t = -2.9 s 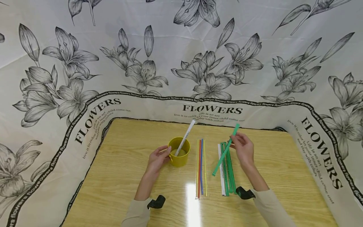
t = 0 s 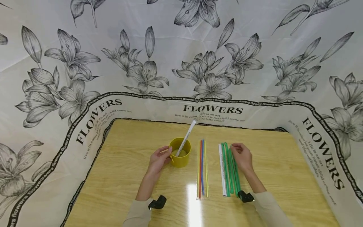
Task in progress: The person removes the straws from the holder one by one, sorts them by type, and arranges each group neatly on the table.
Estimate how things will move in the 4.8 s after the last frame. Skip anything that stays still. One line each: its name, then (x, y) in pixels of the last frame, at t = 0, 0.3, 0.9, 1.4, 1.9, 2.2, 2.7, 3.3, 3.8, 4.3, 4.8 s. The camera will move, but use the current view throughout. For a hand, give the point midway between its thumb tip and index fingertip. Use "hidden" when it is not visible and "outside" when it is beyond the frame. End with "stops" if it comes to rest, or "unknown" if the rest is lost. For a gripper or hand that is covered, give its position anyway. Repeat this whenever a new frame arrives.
white paper-wrapped straw: (185, 139) (185, 139) (185, 139) (185, 139) (185, 139) (186, 138) (190, 137) (203, 135) (214, 143) (223, 150) (233, 158)
right hand: (237, 145) (232, 141) (220, 134) (209, 133) (199, 132) (195, 133) (199, 131) (216, 125) (225, 130) (233, 136) (238, 142)

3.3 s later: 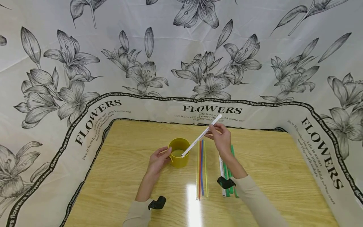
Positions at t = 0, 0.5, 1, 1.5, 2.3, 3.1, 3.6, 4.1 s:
white paper-wrapped straw: (202, 136) (214, 143) (223, 151) (232, 159) (241, 168) (239, 172) stops
left hand: (176, 148) (176, 148) (176, 147) (176, 147) (176, 148) (175, 148) (166, 148) (158, 146)
right hand: (215, 125) (225, 130) (232, 136) (238, 142) (245, 152) (246, 153) (254, 149) (257, 150)

